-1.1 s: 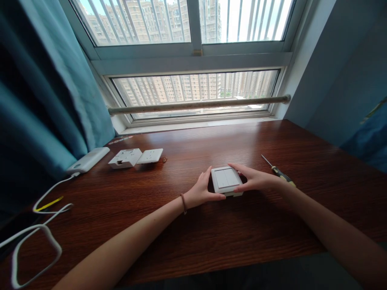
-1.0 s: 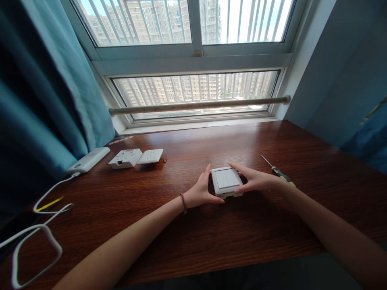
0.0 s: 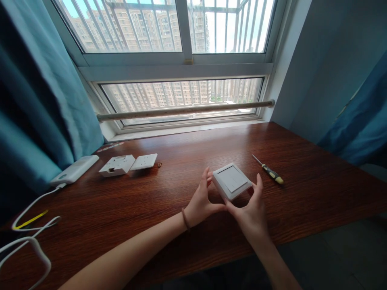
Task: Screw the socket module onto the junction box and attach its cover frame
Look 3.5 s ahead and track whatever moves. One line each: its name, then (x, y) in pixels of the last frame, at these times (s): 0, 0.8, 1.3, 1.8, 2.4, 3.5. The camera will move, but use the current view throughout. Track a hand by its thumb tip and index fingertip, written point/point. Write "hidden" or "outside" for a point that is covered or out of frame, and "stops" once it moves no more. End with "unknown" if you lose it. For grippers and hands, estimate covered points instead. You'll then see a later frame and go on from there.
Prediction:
white light switch box: (232, 181) (224, 185) (218, 189) (229, 183) (276, 140) (277, 145)
left hand: (228, 208)/(210, 167) (215, 184)/(219, 178) (208, 178)/(217, 181) (205, 173)/(219, 179) (211, 179)/(221, 182) (215, 182)/(223, 187)
right hand: (227, 198)/(259, 175) (222, 205)/(249, 177) (219, 208)/(234, 182) (227, 201)/(250, 173) (272, 146)/(295, 133) (272, 151)/(298, 139)

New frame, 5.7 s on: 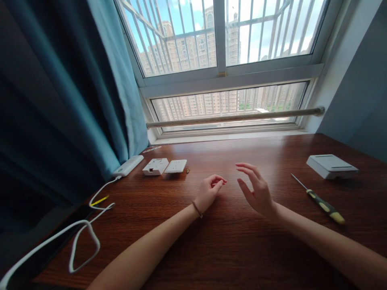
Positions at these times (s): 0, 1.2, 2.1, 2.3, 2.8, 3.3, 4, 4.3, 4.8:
socket module: (176, 167) (200, 164) (232, 185) (231, 187) (238, 193) (241, 193) stops
white cover frame: (176, 167) (200, 164) (232, 185) (232, 187) (238, 193) (241, 193) (241, 192) (241, 190) (254, 167)
left hand: (225, 181)/(227, 183) (205, 168)/(192, 162) (240, 197)/(226, 173) (241, 198)/(224, 177) (232, 193)/(227, 186) (241, 207)/(235, 186) (240, 206)/(231, 184) (240, 203)/(233, 184) (240, 207)/(233, 185)

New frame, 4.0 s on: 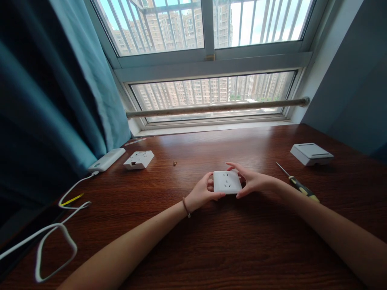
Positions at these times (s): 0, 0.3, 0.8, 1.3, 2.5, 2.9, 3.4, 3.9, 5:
socket module: (227, 182) (227, 183) (228, 183) (227, 183) (228, 183) (240, 163) (241, 165) (232, 168) (228, 184)
white cover frame: (227, 182) (227, 181) (241, 158) (255, 155) (260, 156) stops
white junction box: (138, 160) (138, 160) (138, 160) (138, 160) (140, 159) (165, 145) (220, 174) (223, 182) (229, 194)
left hand: (226, 196)/(218, 175) (226, 193)/(220, 175) (226, 197)/(220, 176) (226, 192)/(219, 175) (148, 163)/(130, 161) (156, 145)/(166, 147) (203, 169)/(226, 181) (216, 192)/(211, 164) (228, 208)/(218, 177)
right hand: (240, 198)/(227, 164) (238, 194)/(227, 164) (244, 167)/(248, 144) (253, 161)/(263, 145) (227, 198)/(224, 169) (248, 165)/(241, 154) (249, 165)/(240, 156) (237, 169)/(234, 159) (231, 204)/(224, 165)

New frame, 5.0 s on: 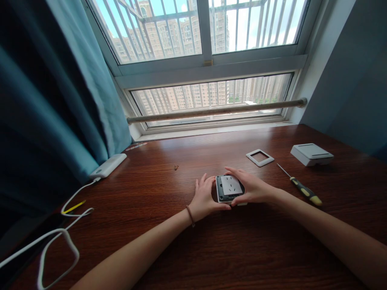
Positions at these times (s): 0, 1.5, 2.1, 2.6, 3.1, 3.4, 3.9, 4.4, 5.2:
socket module: (230, 187) (239, 189) stops
white junction box: (231, 197) (241, 199) stops
yellow and black screwdriver: (300, 186) (300, 186) (300, 186) (300, 186) (305, 190) (311, 194) hidden (257, 142) (249, 151)
small screw: (175, 168) (175, 168) (175, 168) (175, 168) (175, 168) (174, 168) (221, 171) (228, 176) (229, 181)
left hand: (231, 211)/(220, 180) (236, 208)/(227, 178) (214, 175)/(210, 165) (175, 165)/(170, 168) (175, 168)/(173, 170) (173, 166)/(172, 167) (223, 173)/(223, 169) (227, 177)/(228, 177) (231, 184)/(232, 183)
right hand: (234, 207)/(225, 168) (253, 207)/(234, 171) (257, 178)/(251, 159) (282, 165)/(291, 171) (287, 175)/(298, 175) (289, 178)/(296, 175) (271, 154)/(263, 138) (250, 144)/(252, 150) (245, 152)/(247, 153)

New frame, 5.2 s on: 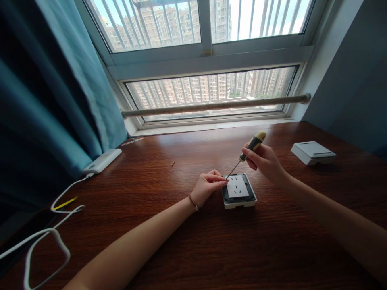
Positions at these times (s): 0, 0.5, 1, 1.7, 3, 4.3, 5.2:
yellow and black screwdriver: (247, 152) (246, 157) (230, 161) (230, 163) (228, 162) (224, 163) (225, 163)
left hand: (228, 183)/(229, 182) (228, 187)/(228, 185) (228, 186)/(228, 186) (234, 208)/(230, 174) stops
right hand: (243, 150)/(246, 151) (238, 157)/(243, 159) (235, 163)/(241, 167) (231, 167)/(238, 169) (231, 156)/(223, 149) (230, 151)/(218, 139) (232, 150)/(219, 140)

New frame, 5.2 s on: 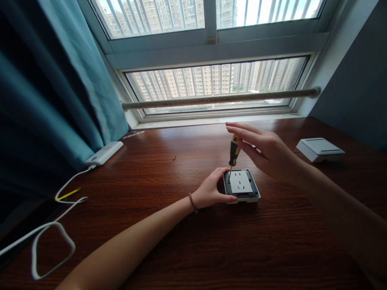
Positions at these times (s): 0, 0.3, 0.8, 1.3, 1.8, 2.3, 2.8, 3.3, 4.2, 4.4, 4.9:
right hand: (238, 144)/(224, 134) (231, 151)/(229, 143) (229, 151)/(233, 135) (233, 150)/(236, 140) (241, 147)/(235, 143) (240, 143)/(228, 134) (233, 147)/(233, 136) (238, 144)/(231, 133) (244, 146)/(236, 141) (236, 147)/(244, 143) (241, 147)/(231, 136)

